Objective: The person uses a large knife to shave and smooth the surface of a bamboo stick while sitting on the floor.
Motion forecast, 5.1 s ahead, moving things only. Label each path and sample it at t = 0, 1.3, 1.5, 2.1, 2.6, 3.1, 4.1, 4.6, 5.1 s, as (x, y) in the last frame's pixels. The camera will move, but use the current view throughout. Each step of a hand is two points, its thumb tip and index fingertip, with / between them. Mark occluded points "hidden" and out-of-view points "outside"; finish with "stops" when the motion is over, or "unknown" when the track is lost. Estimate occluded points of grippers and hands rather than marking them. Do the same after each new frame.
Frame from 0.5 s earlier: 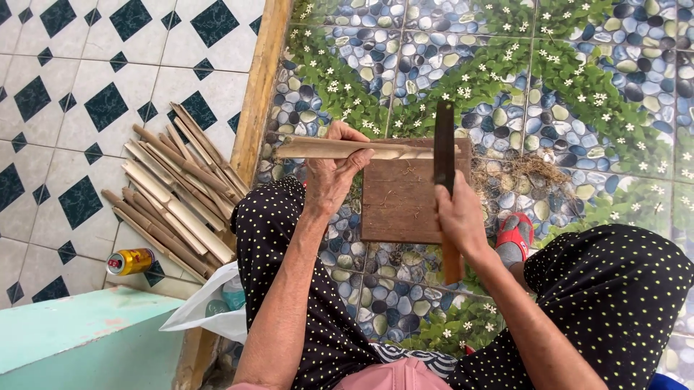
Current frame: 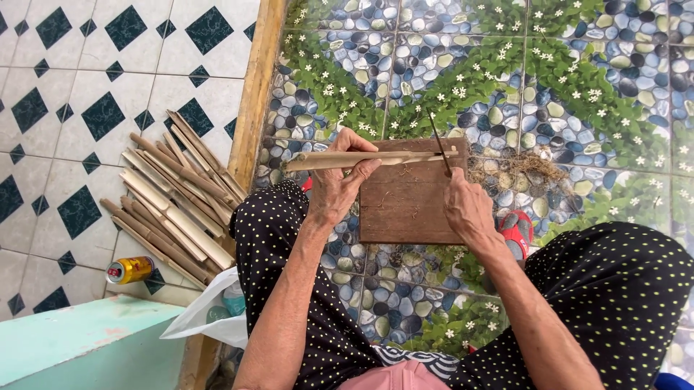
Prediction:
split bamboo stick: (371, 159) (361, 148) (359, 147) (361, 152) (356, 153) (356, 152) (359, 149) (358, 134) (360, 133)
large knife with wooden handle: (454, 188) (461, 187) (429, 187) (446, 184) (425, 188) (460, 190) (462, 185) (441, 198) (436, 199)
left hand: (382, 157)/(374, 151) (368, 143)/(368, 134) (367, 142)/(365, 130) (367, 146)/(366, 134) (357, 149)/(360, 137) (359, 149)/(362, 136) (364, 147)/(365, 132) (347, 134)/(333, 112) (346, 131)/(333, 115)
right hand: (451, 188)/(450, 184) (458, 189)/(464, 170) (426, 182)/(428, 154) (444, 184)/(441, 165) (430, 186)/(423, 159) (460, 185)/(458, 170) (450, 172)/(454, 170) (433, 174)/(432, 178) (430, 171)/(430, 180)

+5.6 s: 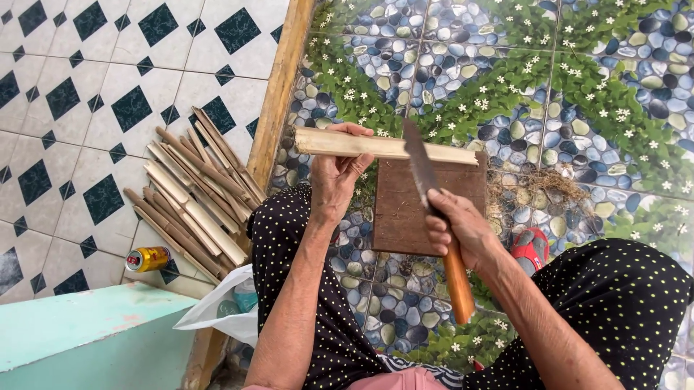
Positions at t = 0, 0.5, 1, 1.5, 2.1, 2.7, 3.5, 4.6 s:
split bamboo stick: (386, 148) (371, 147) (366, 160) (373, 162) (380, 164) (378, 165) (382, 167) (381, 156)
large knife with wooden handle: (438, 217) (464, 215) (463, 222) (448, 215) (449, 218) (482, 228) (481, 226) (469, 207)
left hand: (373, 150)/(361, 135) (352, 143)/(343, 123) (351, 154)/(345, 144) (361, 154)/(358, 148) (375, 161)/(372, 154) (374, 161)/(372, 158) (385, 159)/(372, 154) (434, 174)/(425, 162)
right hand: (430, 190)/(429, 203) (459, 194)/(454, 198) (454, 205)/(451, 209) (448, 227)/(441, 201) (452, 228)/(446, 215) (481, 234)/(481, 225) (474, 241)/(477, 230) (463, 203)/(457, 189)

